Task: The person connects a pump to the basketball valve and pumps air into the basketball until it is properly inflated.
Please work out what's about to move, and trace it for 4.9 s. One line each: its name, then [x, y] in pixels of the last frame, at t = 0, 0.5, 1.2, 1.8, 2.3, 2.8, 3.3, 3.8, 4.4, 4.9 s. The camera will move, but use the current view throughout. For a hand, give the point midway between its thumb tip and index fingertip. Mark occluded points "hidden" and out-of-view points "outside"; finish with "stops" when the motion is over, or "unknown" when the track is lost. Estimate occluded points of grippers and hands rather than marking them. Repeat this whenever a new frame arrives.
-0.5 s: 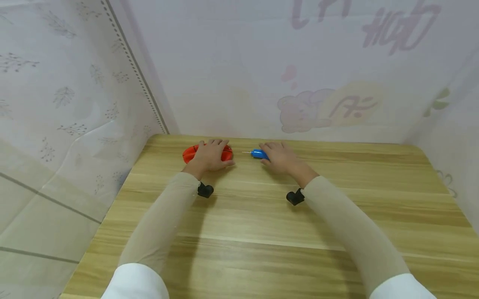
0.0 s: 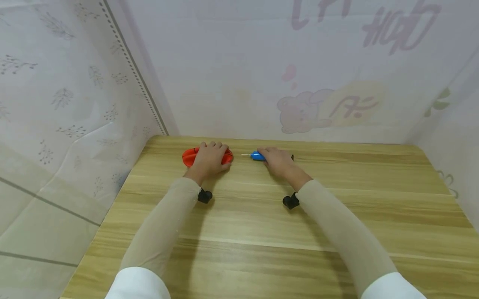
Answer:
small red basketball: [207, 156] [206, 156] [210, 158] [221, 165] [229, 166] [231, 169] [234, 172] [237, 175] [239, 177] [240, 178]
blue hand pump: [269, 156] [272, 156] [279, 156] [293, 166] [294, 170] [293, 173] [294, 175] [295, 177] [294, 180] [294, 183]
left hand: [222, 156] [221, 155] [224, 156] [240, 168] [247, 170] [247, 173] [251, 176] [255, 178] [257, 180] [259, 181]
right hand: [254, 155] [257, 155] [261, 155] [274, 165] [274, 170] [272, 172] [273, 175] [273, 177] [272, 180] [272, 181]

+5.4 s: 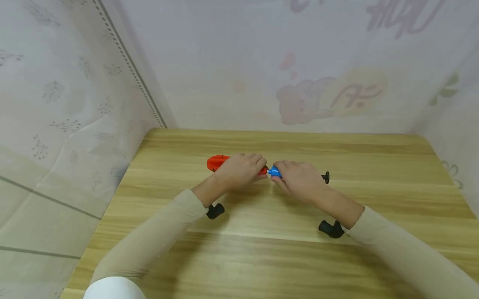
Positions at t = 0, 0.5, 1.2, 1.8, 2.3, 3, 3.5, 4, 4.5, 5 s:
small red basketball: [236, 166] [231, 158] [232, 155] [229, 164] [222, 168] stops
blue hand pump: [293, 174] [287, 171] [277, 174] [273, 187] [270, 189] [270, 190] [270, 191] [269, 188] stops
left hand: [257, 173] [252, 165] [248, 163] [250, 174] [271, 190] [278, 198] [277, 201] [276, 199] [274, 197] [275, 195]
right hand: [269, 175] [285, 170] [295, 193] [288, 211] [286, 213] [284, 214] [285, 218] [295, 223] [316, 235] [304, 222]

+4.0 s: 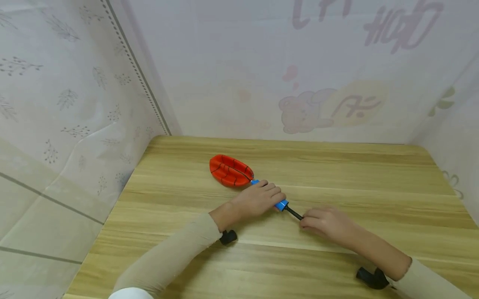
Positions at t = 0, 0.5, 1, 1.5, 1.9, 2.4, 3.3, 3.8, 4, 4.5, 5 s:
blue hand pump: [270, 194] [269, 193] [268, 192] [269, 191] [266, 188] [266, 187] stops
left hand: [277, 205] [275, 203] [276, 201] [277, 200] [273, 196] [274, 196] [274, 195] stops
right hand: [296, 229] [317, 241] [305, 228] [288, 213] [297, 217] [318, 227] [285, 206] [304, 215] [312, 220] [306, 217] [285, 204]

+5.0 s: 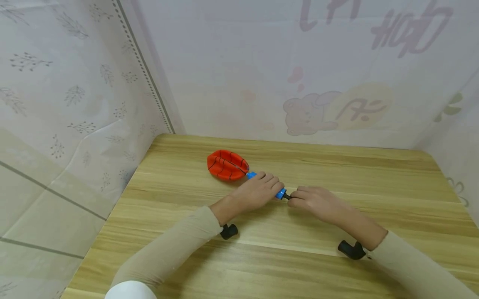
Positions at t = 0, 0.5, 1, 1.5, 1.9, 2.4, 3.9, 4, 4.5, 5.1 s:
right hand: [288, 206] [297, 213] [319, 223] [297, 211] [288, 204] [307, 214] [290, 205] [295, 209] [317, 220] [288, 203]

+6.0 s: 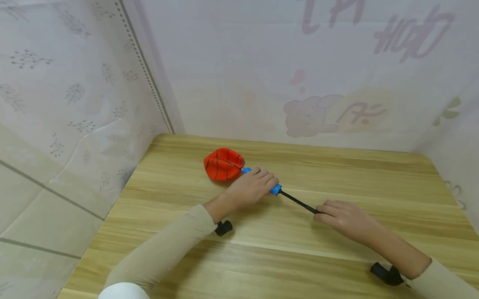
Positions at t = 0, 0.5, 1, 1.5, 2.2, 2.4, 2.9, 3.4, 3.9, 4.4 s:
right hand: [313, 220] [299, 211] [285, 201] [306, 216] [294, 207] [284, 201] [287, 204] [312, 219] [296, 208] [283, 200]

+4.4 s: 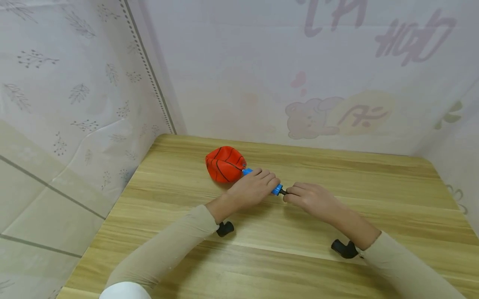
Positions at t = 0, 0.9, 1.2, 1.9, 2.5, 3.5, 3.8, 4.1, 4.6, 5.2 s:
right hand: [284, 201] [308, 217] [293, 209] [284, 204] [309, 218] [283, 202] [297, 211] [310, 218] [293, 207] [285, 205]

